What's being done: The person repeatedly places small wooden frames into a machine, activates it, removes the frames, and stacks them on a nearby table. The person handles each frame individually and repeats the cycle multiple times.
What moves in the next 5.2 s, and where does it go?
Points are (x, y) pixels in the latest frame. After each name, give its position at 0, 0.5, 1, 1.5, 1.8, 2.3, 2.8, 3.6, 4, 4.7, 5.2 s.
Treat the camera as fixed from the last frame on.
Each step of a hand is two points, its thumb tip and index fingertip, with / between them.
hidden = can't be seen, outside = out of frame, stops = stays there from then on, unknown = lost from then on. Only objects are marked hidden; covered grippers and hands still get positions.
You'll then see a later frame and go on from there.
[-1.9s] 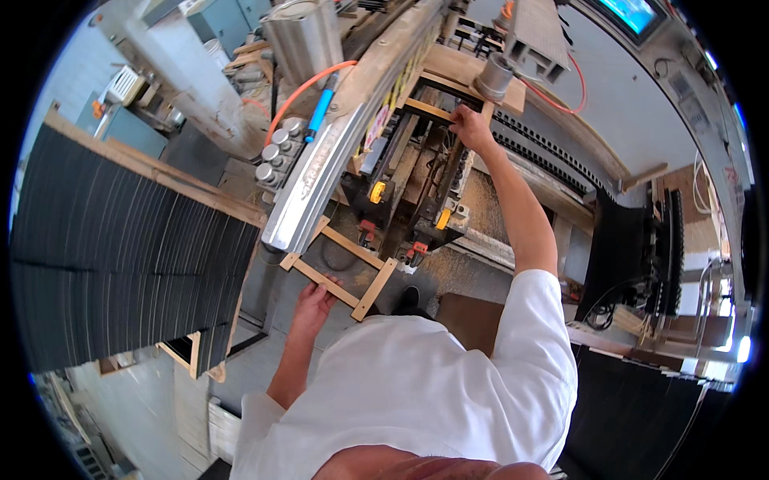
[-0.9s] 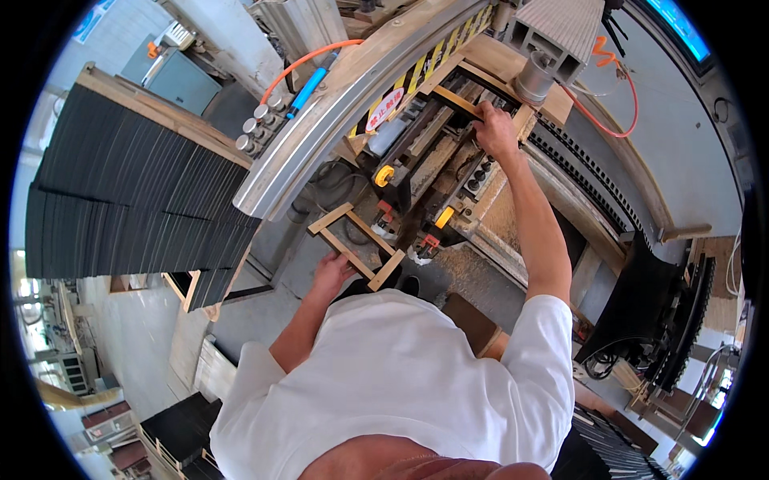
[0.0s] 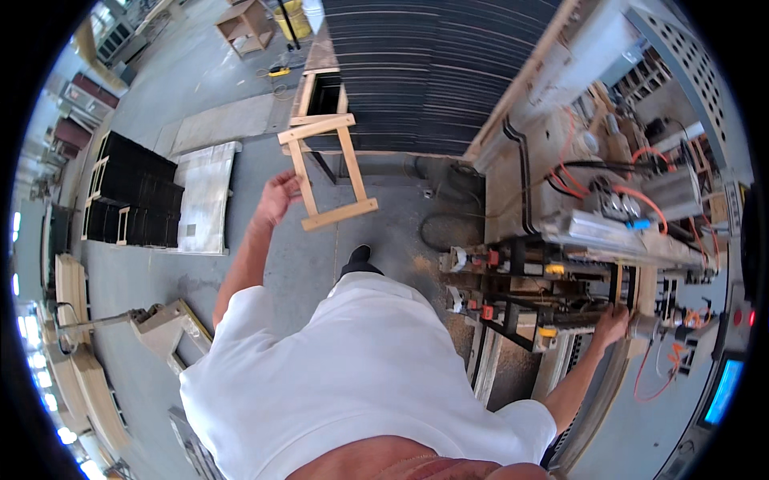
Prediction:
small wooden frame: (328, 172) (311, 95) (318, 99) stops
small wooden frame: (626, 288) (620, 296) (620, 296) (620, 296) (620, 296) (620, 296) (613, 298) (594, 302) (557, 322) (518, 299) (496, 282)
small wooden frame: hidden hidden hidden outside hidden outside (566, 417) (619, 306) (621, 301) (620, 293) (620, 292)
left hand: (298, 177)/(304, 172) (297, 101)/(299, 99) (289, 170)/(291, 160) (428, 234)/(426, 233) (491, 277)/(491, 279) (599, 290)/(590, 288) (608, 282)/(601, 280) (573, 287)/(577, 286) (520, 296)/(528, 293) (475, 274)/(486, 272) (463, 259)/(468, 259)
right hand: (613, 303)/(620, 302) (569, 275)/(579, 271) (584, 375)/(605, 370) unknown

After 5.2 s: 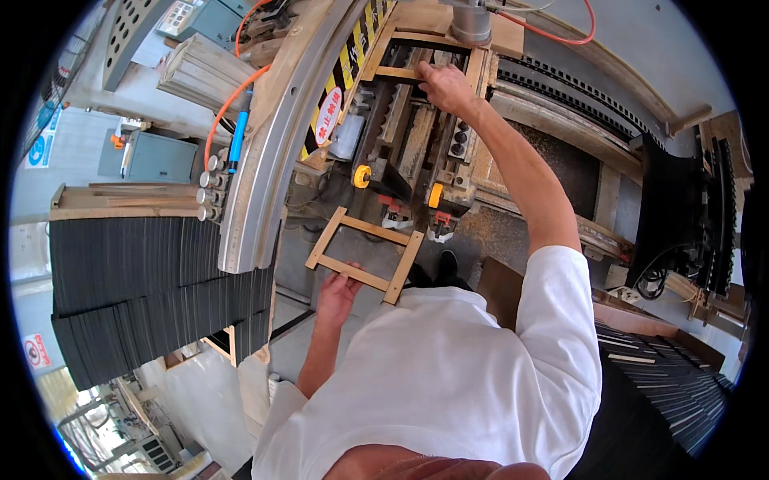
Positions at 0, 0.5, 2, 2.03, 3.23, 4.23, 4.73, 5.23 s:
small wooden frame: (364, 254) (375, 261) (366, 269) (364, 269) (231, 359) (216, 341) stops
left hand: (345, 273)/(351, 263) (355, 277)/(362, 269) (352, 283)/(355, 277) (351, 283)/(355, 277) (232, 380)/(232, 372) (245, 337)/(237, 331) (268, 321)/(256, 310) (422, 229)/(424, 217)
right hand: (425, 86)/(422, 73) (426, 85)/(418, 72) (422, 85)/(414, 68) (424, 84)/(415, 67) (362, 117)/(362, 100) (371, 271)/(372, 260) (471, 411)/(469, 416) unknown

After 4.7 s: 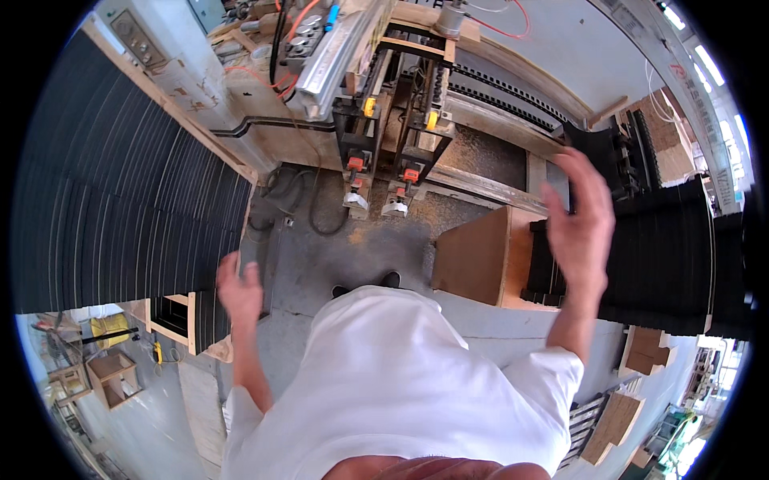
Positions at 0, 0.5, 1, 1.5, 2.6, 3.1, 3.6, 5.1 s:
small wooden frame: (418, 42) (418, 42) (418, 42) (422, 59) (425, 113) (413, 129) (387, 143) (326, 249)
small wooden frame: hidden (711, 240) (730, 198) (462, 50) (425, 39) (420, 38) (418, 39) (413, 35)
left hand: (251, 266)/(236, 254) (424, 146)/(422, 142) (422, 48)/(418, 59) (415, 82)/(417, 80) (384, 149)/(386, 142) (369, 162)/(371, 156) (348, 185)/(348, 179) (315, 270)/(319, 268)
right hand: (552, 186)/(561, 159) (710, 267)/(717, 253) (723, 249)/(731, 232) (464, 80)/(461, 71) (420, 62)/(419, 52) (412, 56)/(411, 48) (409, 63)/(406, 51) (416, 56)/(417, 48)

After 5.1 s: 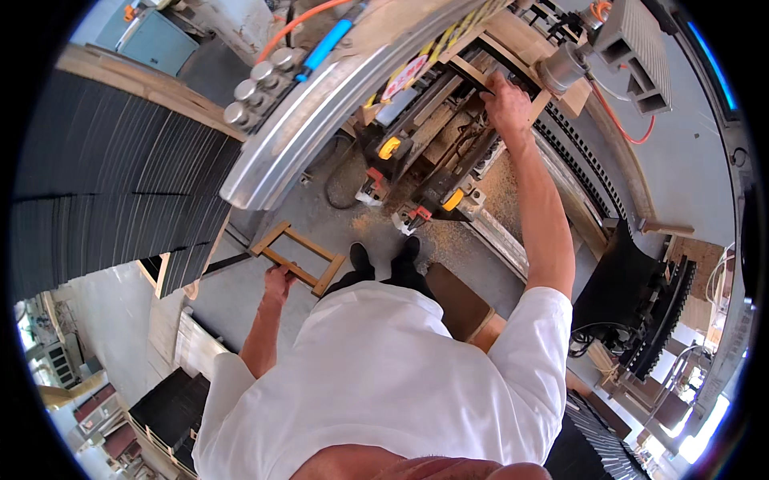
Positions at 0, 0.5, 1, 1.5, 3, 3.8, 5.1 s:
small wooden frame: (298, 258) (293, 264) (297, 254) (281, 249) (147, 271) stops
small wooden frame: (493, 70) (489, 77) (492, 71) (489, 70) (501, 78) (501, 78) (482, 116)
small wooden frame: hidden hidden hidden hidden hidden outside (498, 114)
left hand: (287, 265)/(292, 264) (284, 269)/(288, 266) (290, 261)/(293, 258) (270, 271)/(272, 264) (202, 289)/(198, 286) (371, 211)/(375, 211) (463, 133)/(472, 127)
right hand: (486, 95)/(492, 86) (482, 92)/(490, 83) (485, 92)/(491, 83) (483, 93)/(490, 83) (402, 341)/(405, 333) outside (492, 152)/(496, 143)

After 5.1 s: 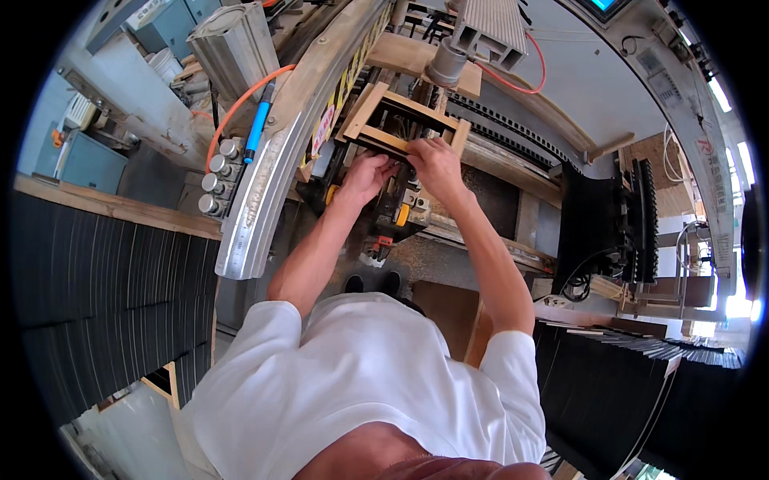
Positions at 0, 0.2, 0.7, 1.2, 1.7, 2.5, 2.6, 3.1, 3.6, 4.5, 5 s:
small wooden frame: (394, 134) (387, 132) (375, 199) (358, 243) (313, 282) (305, 275) (305, 278) (298, 289) (262, 363) (158, 363) (159, 388)
small wooden frame: (406, 126) (398, 123) (397, 96) (390, 96) (391, 93) (386, 92) (387, 92) (387, 91) (398, 82) (393, 104) (393, 104)
left hand: (385, 156)/(391, 147) (378, 152)/(383, 145) (348, 223)/(350, 210) (327, 273)/(331, 257) (294, 306)/(297, 294) (289, 292)/(291, 285) (289, 294)/(291, 287) (288, 303)/(289, 297) (261, 382)/(257, 371) (154, 382)/(150, 380) (270, 348)/(274, 340)
right hand: (414, 160)/(415, 151) (403, 159)/(405, 144) (405, 122)/(403, 111) (394, 119)/(392, 108) (397, 120)/(397, 108) (393, 119)/(391, 107) (393, 119)/(390, 106) (392, 117)/(386, 100) (400, 107)/(395, 90) (363, 258)/(362, 248) (571, 333)/(593, 315)

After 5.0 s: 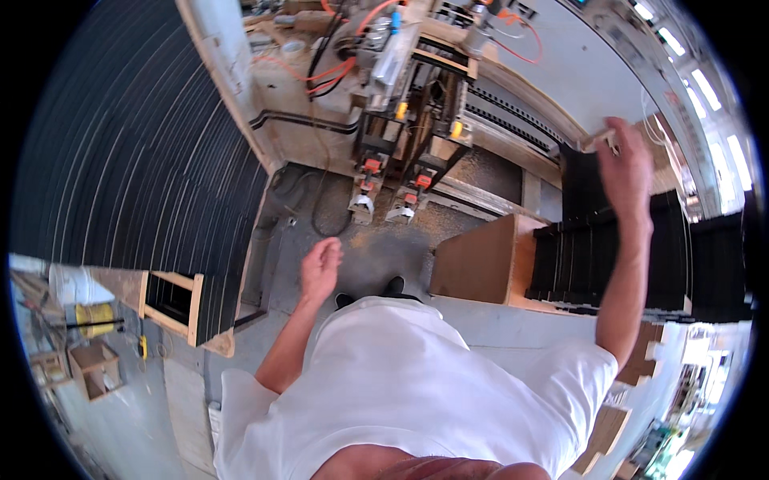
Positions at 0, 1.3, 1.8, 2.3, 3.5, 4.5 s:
small wooden frame: (445, 55) (445, 55) (446, 63) (454, 65) (444, 139) (376, 203)
small wooden frame: (685, 246) (607, 142) (515, 85) (454, 74) (434, 57) (439, 53)
left hand: (333, 246)/(336, 241) (439, 61)/(432, 72) (436, 78)/(438, 82) (434, 94)/(437, 91) (415, 170)/(411, 164) (354, 233)/(354, 230)
right hand: (606, 146)/(612, 125) (608, 199)/(609, 174) (513, 108)/(510, 96) (456, 92)/(451, 81) (436, 75)/(431, 63) (438, 70)/(435, 58)

